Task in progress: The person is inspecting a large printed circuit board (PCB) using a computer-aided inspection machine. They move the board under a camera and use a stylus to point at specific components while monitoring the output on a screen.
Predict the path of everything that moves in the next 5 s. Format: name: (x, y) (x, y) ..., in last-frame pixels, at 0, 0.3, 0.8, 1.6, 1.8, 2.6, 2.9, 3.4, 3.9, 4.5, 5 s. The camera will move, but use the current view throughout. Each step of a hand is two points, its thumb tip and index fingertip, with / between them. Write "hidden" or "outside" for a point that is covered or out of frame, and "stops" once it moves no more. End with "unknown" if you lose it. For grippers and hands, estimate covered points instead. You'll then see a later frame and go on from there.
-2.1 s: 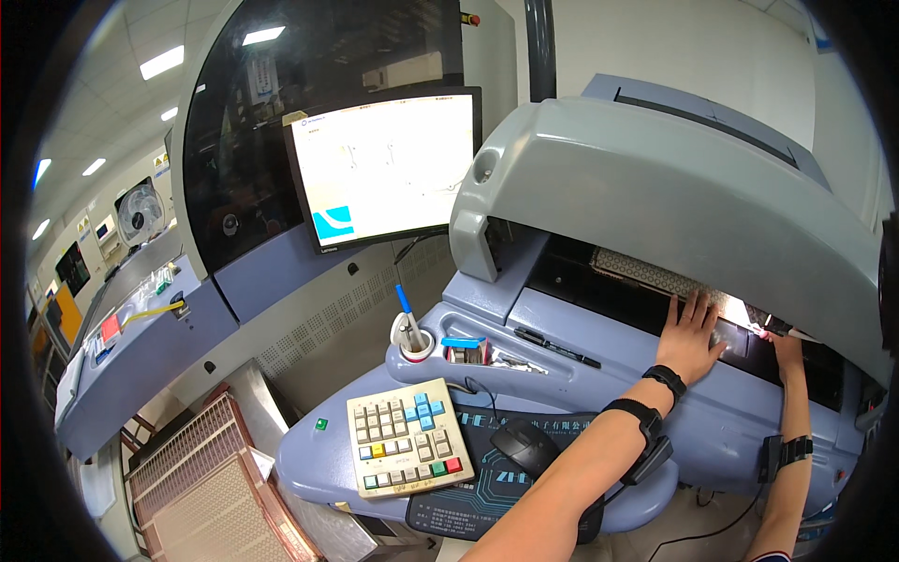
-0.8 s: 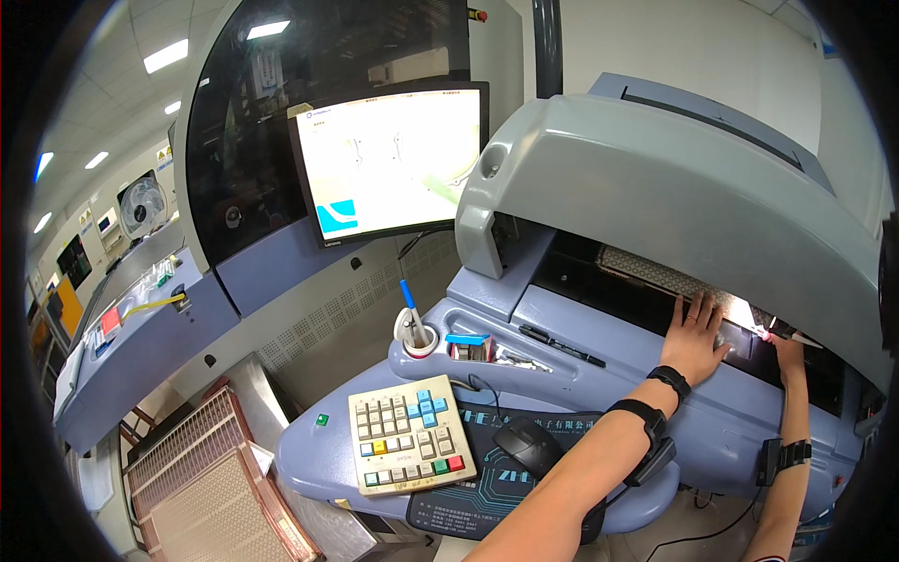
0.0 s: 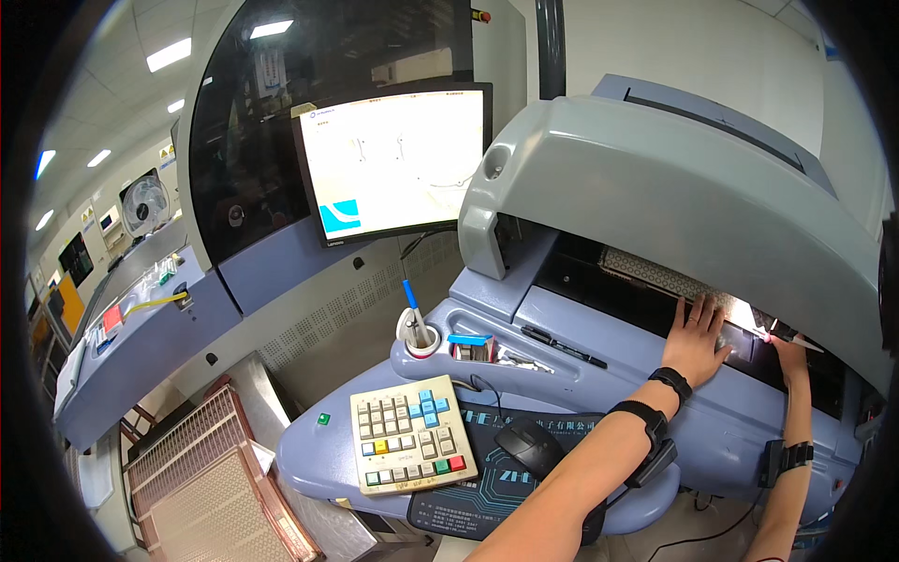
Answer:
white pen-shaped stylus: (804, 341) (803, 341) (770, 375) (700, 533) (663, 533) (655, 521) (650, 522) (641, 528) (641, 531) (753, 366) (731, 309)
left hand: (727, 346)/(719, 306) (728, 346)/(719, 306) (727, 344)/(718, 305) (664, 503)/(685, 455) (454, 516)/(475, 507) (334, 443)/(318, 412) (333, 439)/(314, 407) (333, 439)/(317, 413) (334, 440)/(316, 413) (601, 414)/(615, 371) (683, 322)/(675, 288)
right hand: (769, 340)/(787, 313) (769, 341)/(781, 317) (761, 349)/(761, 342) (681, 504)/(669, 506) (636, 509)/(630, 511) (620, 496)/(611, 499) (612, 501)/(606, 500) (605, 505)/(601, 503) (606, 509)/(603, 503) (728, 348)/(727, 337) (707, 294)/(714, 274)

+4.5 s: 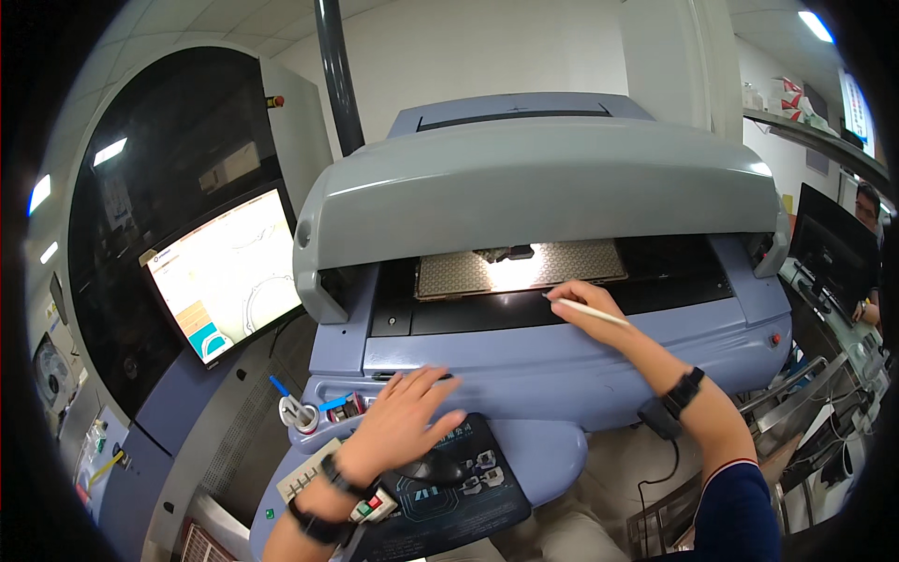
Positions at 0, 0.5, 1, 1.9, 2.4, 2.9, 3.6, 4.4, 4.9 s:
white pen-shaped stylus: (590, 311) (556, 273) (560, 260) (563, 256) (564, 255) (570, 243) stops
left hand: (454, 417)/(450, 379) (512, 307)/(493, 283) stops
right hand: (554, 310)/(552, 301) (526, 273)/(527, 253) (535, 263)/(537, 240) (537, 258)/(539, 235) (539, 258)/(541, 234) (541, 257)/(538, 240) (538, 256)/(535, 245) (540, 258)/(537, 234) (541, 258)/(539, 232)

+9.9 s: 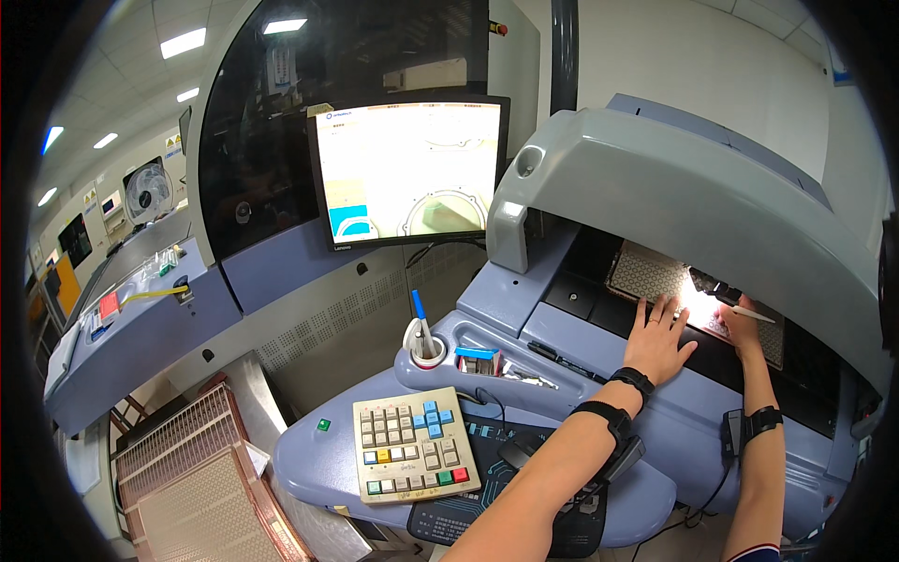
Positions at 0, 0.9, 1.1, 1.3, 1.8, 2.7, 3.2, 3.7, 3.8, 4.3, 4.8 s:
white pen-shaped stylus: (750, 312) (750, 307) (752, 307) (750, 307) (751, 308) (719, 343) (694, 502) (640, 531) (641, 532) (635, 541) (633, 543)
right hand: (721, 308)/(730, 277) (721, 301)/(725, 284) (721, 301)/(726, 284) (720, 299)/(725, 284) (721, 298)/(724, 286) (710, 325)/(713, 315) (673, 477)/(666, 476) (616, 505)/(608, 507) (617, 505)/(610, 507) (614, 512)/(605, 514) (612, 514)/(605, 514)

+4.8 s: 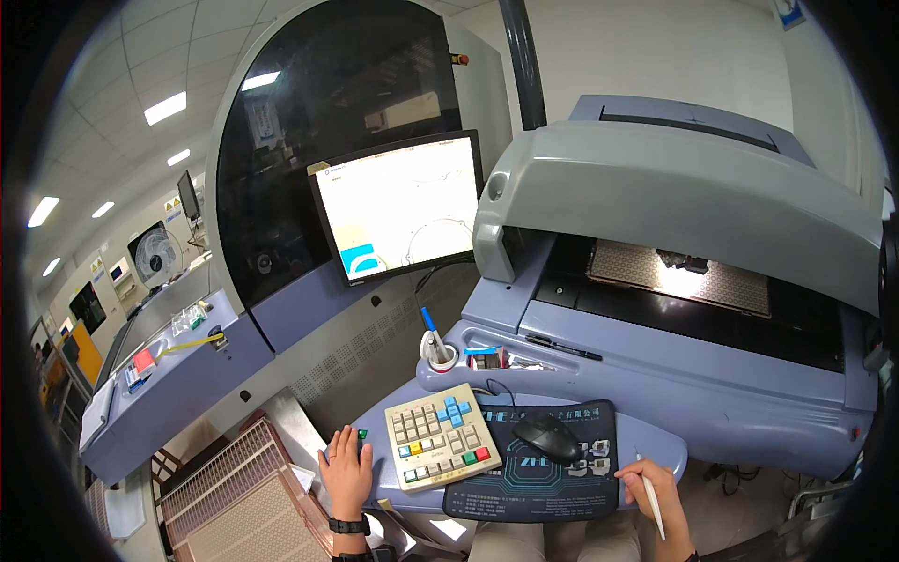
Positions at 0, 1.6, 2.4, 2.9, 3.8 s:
white pen-shaped stylus: (652, 500) (719, 292) (724, 281) (725, 282) (728, 270)
left hand: (366, 448)/(353, 433) (669, 313)/(658, 286) (673, 313)/(661, 283) unknown
right hand: (626, 476)/(620, 477) (691, 285)/(697, 272) (700, 279)/(704, 261) (703, 281)/(706, 262) (711, 278)/(707, 276)

